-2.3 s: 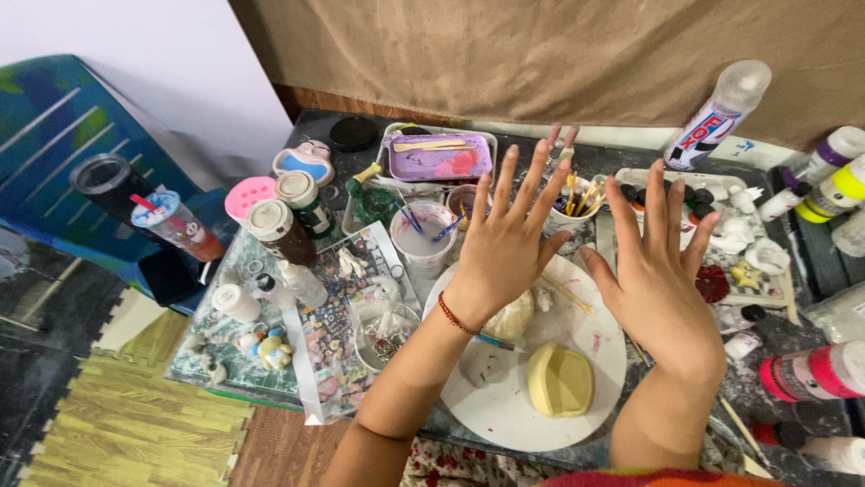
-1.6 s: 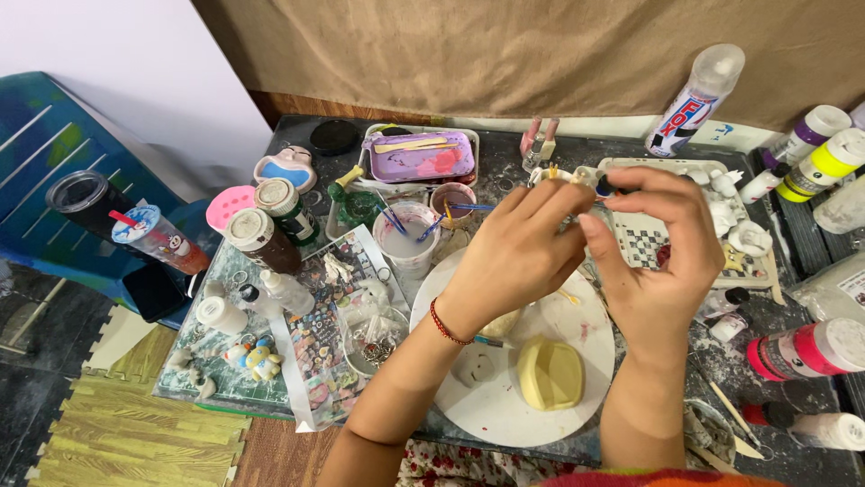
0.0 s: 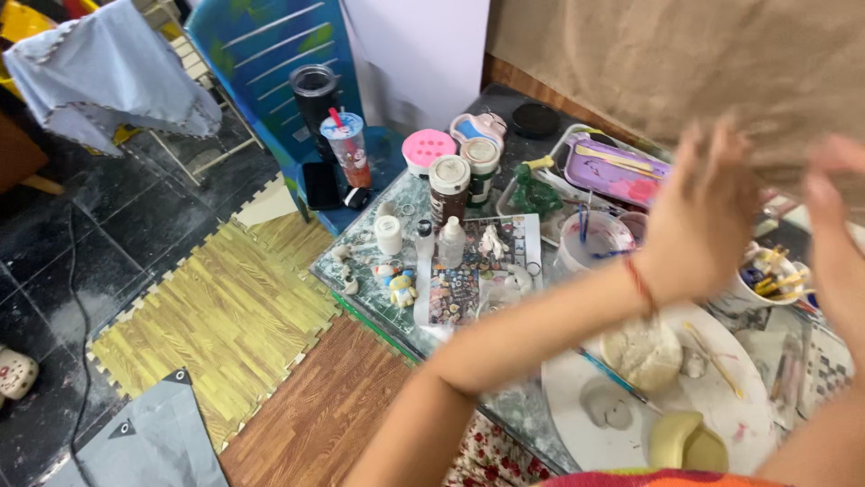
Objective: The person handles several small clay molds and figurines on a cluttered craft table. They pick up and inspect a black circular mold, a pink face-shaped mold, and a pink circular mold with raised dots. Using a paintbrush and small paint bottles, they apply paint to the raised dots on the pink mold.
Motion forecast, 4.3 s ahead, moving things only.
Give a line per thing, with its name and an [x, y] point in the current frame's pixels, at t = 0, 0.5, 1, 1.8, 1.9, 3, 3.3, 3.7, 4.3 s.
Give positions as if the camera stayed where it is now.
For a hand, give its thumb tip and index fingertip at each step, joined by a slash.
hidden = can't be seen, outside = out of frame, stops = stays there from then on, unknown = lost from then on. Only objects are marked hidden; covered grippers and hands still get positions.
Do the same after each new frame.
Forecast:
black round clay dish with blue pond interior: [535, 120] [535, 120] [554, 130] outside outside outside outside outside outside
left hand: [740, 222]/[742, 173] [543, 144]/[552, 101] [543, 156]/[546, 108] [823, 328]/outside outside outside outside outside outside

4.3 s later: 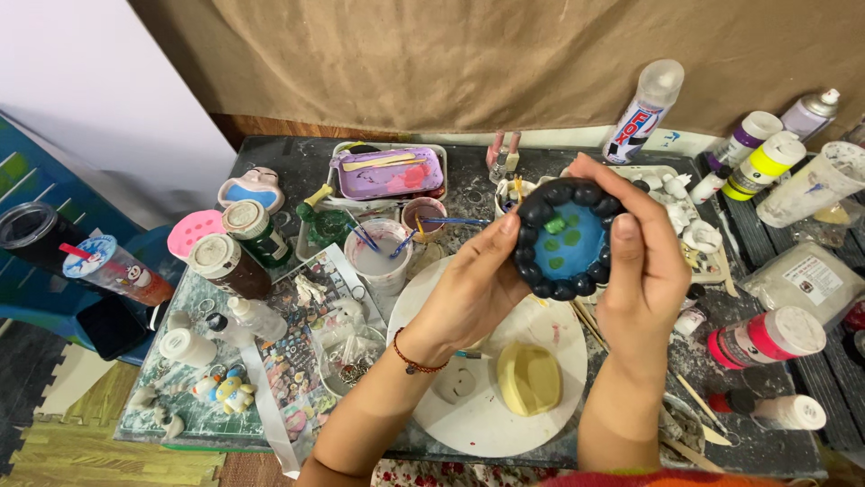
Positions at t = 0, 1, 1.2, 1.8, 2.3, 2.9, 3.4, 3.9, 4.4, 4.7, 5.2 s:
black round clay dish with blue pond interior: [568, 239] [438, 277] [331, 317] [249, 419] [272, 249] [287, 152] [300, 162] [289, 170] stops
left hand: [506, 220]/[555, 205] [415, 263]/[434, 218] [321, 296]/[354, 276] [262, 381]/[281, 354] [289, 230]/[297, 207] [290, 151]/[271, 150] [304, 169]/[297, 162] [315, 156]/[313, 150] [328, 167]/[323, 161] [329, 223]/[326, 211] [259, 310]/[260, 289]
right hand: [628, 216]/[600, 184] [503, 236]/[486, 193] [386, 302]/[380, 249] [300, 422]/[298, 360] [347, 232]/[350, 203] [349, 155]/[343, 143] [353, 159]/[349, 148] [354, 160]/[348, 148] [345, 181]/[336, 169] [341, 231]/[344, 220] [300, 303]/[293, 290]

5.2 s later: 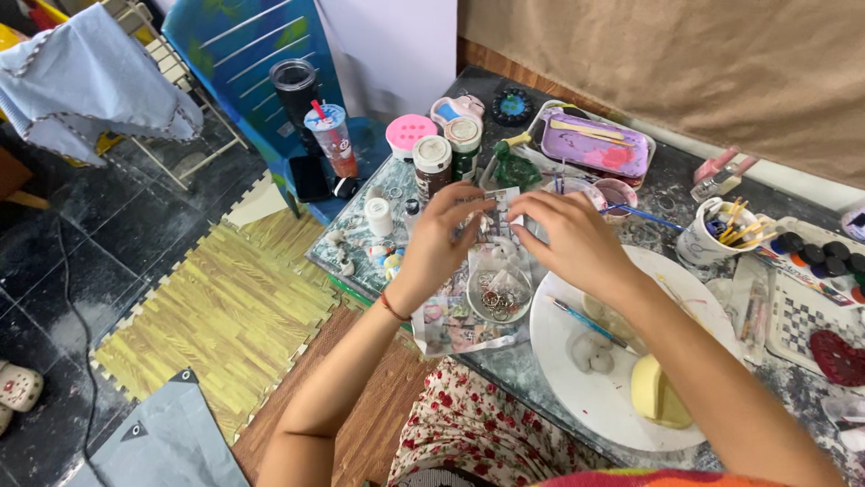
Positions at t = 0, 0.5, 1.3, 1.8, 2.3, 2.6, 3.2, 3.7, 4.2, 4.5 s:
left hand: [478, 221]/[491, 203] [432, 208]/[438, 174] [475, 146]/[472, 121] [455, 189]/[445, 106] [490, 163]/[490, 98] [486, 194]/[486, 153] [468, 204]/[468, 173] [430, 197]/[447, 164] [388, 221]/[377, 194] [405, 268]/[385, 240]
right hand: [517, 232]/[515, 218] [498, 206]/[498, 195] [499, 171]/[501, 153] [500, 182]/[500, 164] [491, 187]/[492, 163] [490, 198]/[491, 172] [480, 207]/[476, 188] [476, 206]/[472, 189] [440, 213]/[434, 188] [419, 239]/[409, 224]

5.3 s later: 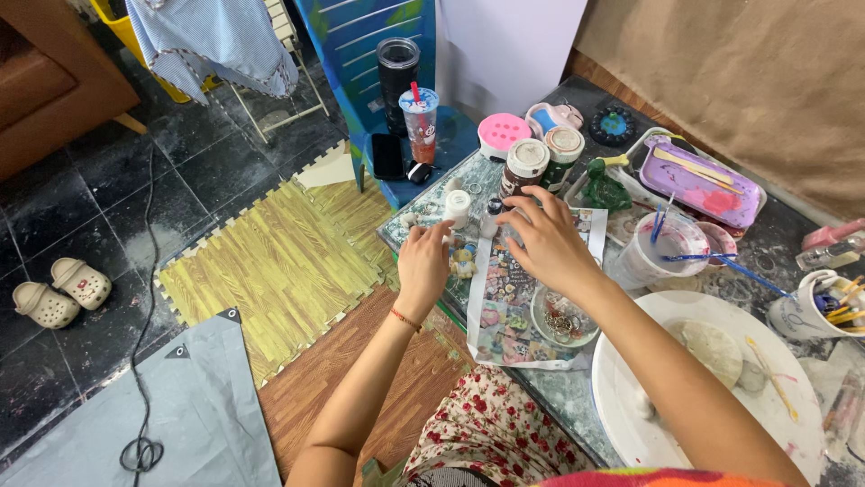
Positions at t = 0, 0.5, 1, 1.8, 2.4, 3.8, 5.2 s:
small white and orange figurine keychain: hidden [468, 229] [602, 335] [657, 324] [661, 136] [619, 128] [619, 128]
pink face-shaped clay dish with blue mouth: [554, 119] [554, 119] [554, 119] [554, 119] [554, 119] [553, 144] [688, 99]
left hand: [448, 245]/[452, 223] [471, 236]/[472, 218] [584, 321]/[609, 309] [641, 333]/[670, 308] [648, 163]/[657, 140] [580, 140]/[560, 99] [672, 18]/[740, 40]
right hand: [509, 242]/[503, 223] [509, 249]/[506, 223] [623, 369]/[643, 327] [715, 278]/[707, 265] [701, 115]/[708, 113] [629, 127]/[629, 115] [717, 64]/outside

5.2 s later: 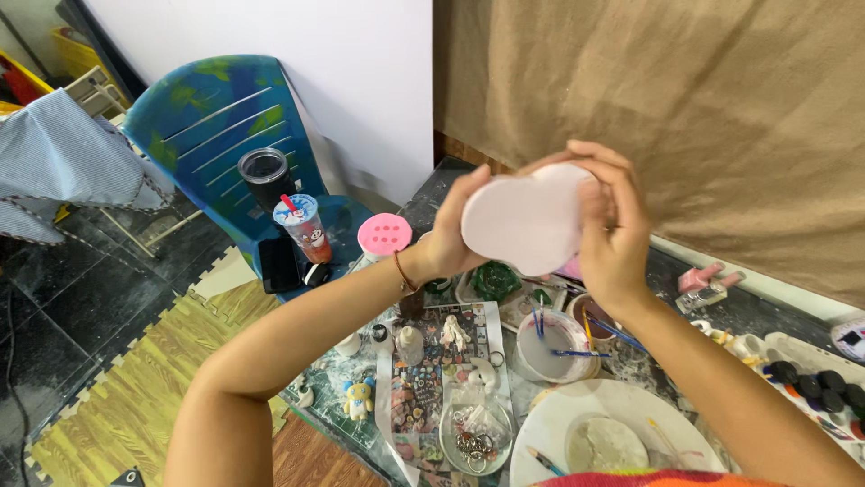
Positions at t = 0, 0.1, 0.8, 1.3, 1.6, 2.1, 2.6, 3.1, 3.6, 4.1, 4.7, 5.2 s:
pink face-shaped clay dish with blue mouth: [530, 221] [543, 230] [557, 261] [580, 307] [647, 468] outside outside outside outside outside outside outside
left hand: [483, 164]/[557, 167] [500, 177]/[571, 180] [504, 206]/[566, 222] [522, 253]/[598, 261] [555, 435]/[670, 341] outside/[645, 466] [570, 477]/outside outside outside outside outside outside
right hand: [534, 210]/[574, 144] [539, 223]/[585, 151] [571, 274]/[603, 194] [703, 269]/[686, 255] outside/[755, 405] outside outside outside outside outside outside outside

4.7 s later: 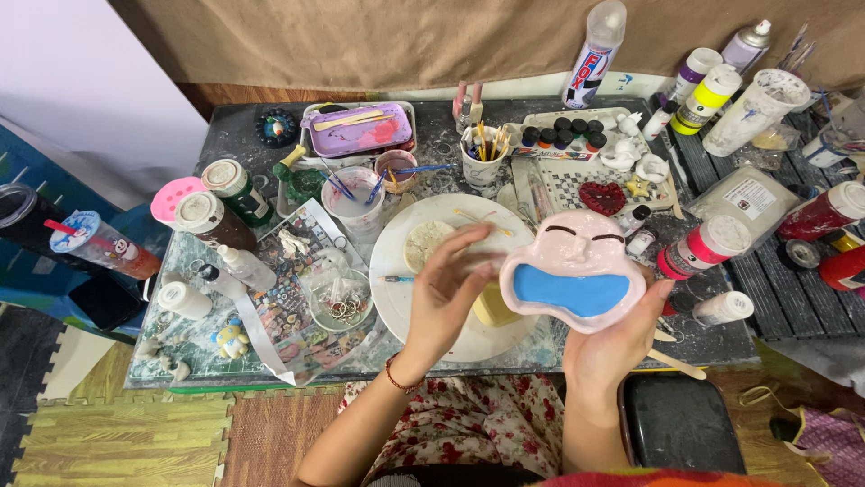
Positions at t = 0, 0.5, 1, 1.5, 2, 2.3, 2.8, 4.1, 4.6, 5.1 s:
pink face-shaped clay dish with blue mouth: [572, 271] [564, 270] [553, 275] [553, 279] [564, 271] [533, 278] [527, 277] [197, 101] [207, 149] [219, 153]
left hand: [488, 272]/[486, 240] [506, 272]/[504, 237] [501, 267]/[493, 241] [493, 267]/[496, 251] [505, 287]/[507, 247] [540, 305]/[499, 247] [518, 292]/[498, 259] [160, 75]/[181, 106] [191, 139]/[192, 144] [196, 175]/[199, 167]
right hand: [672, 289]/[627, 257] [662, 299]/[604, 262] [648, 307]/[603, 277] [648, 307]/[604, 277] [664, 298]/[624, 266] [623, 299]/[589, 273] [613, 297]/[582, 273] [255, 84]/[272, 80] [264, 114]/[271, 103] [263, 119]/[271, 109]

